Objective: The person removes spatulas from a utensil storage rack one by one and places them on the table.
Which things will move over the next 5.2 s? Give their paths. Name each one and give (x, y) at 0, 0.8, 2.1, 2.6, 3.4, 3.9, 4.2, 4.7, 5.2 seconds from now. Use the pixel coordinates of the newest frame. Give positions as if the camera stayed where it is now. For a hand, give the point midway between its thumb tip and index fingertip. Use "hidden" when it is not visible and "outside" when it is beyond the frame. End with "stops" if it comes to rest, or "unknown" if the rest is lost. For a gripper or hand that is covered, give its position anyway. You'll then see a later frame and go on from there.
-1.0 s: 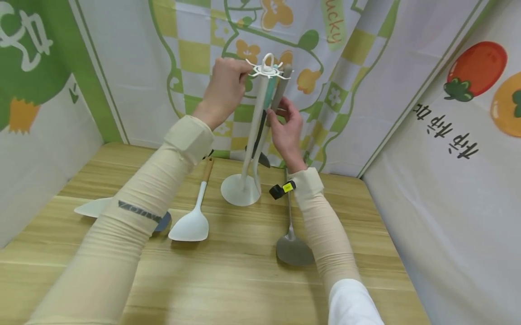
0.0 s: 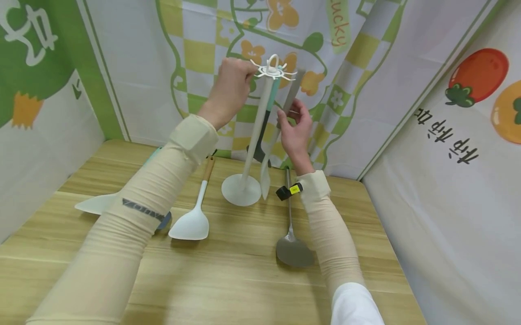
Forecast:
light grey spatula with taupe handle: (276, 135) (285, 140) (305, 154) (311, 160) (319, 168) (322, 172) (324, 176) (326, 184) (324, 192)
right hand: (276, 106) (284, 114) (301, 125) (306, 132) (314, 139) (317, 142) (318, 146) (319, 152) (317, 159)

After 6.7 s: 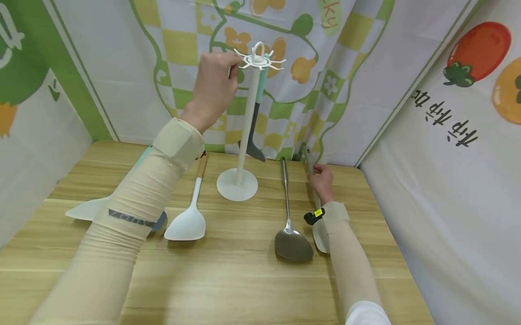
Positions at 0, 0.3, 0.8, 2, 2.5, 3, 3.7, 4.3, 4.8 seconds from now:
right hand: (303, 170) (302, 172) (303, 175) (303, 177) (304, 178) (307, 176) (293, 160) (268, 126) (258, 111)

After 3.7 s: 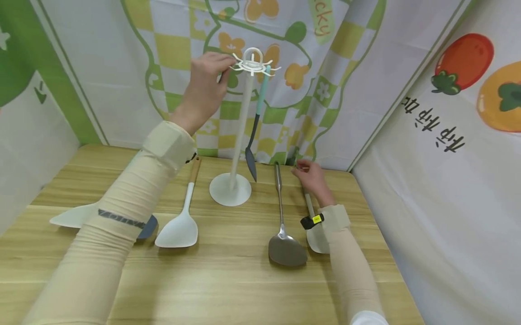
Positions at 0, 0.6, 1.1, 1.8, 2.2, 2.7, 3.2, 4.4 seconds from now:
dark spatula with teal handle: (256, 122) (256, 122) (251, 124) (249, 126) (251, 126) (257, 126) (263, 126) (276, 143)
right hand: (286, 165) (261, 131) (252, 116) (247, 112) (249, 111) (254, 111) (259, 113) (269, 131)

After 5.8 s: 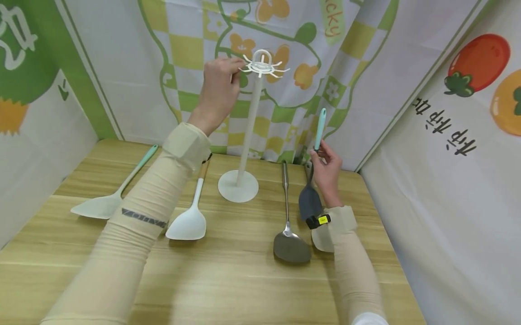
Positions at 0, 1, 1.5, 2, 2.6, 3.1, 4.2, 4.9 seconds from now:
dark spatula with teal handle: (313, 164) (328, 172) (337, 176) (344, 180) (351, 184) (354, 190) (353, 199) (350, 201)
right hand: (307, 145) (320, 152) (326, 155) (333, 158) (340, 164) (342, 171) (340, 180) (338, 182)

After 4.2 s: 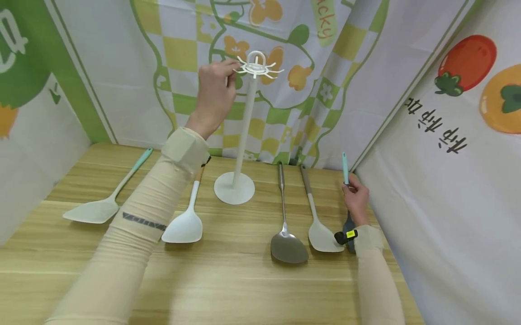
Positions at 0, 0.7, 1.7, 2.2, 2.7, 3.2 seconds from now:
right hand: (335, 180) (333, 182) (332, 189) stops

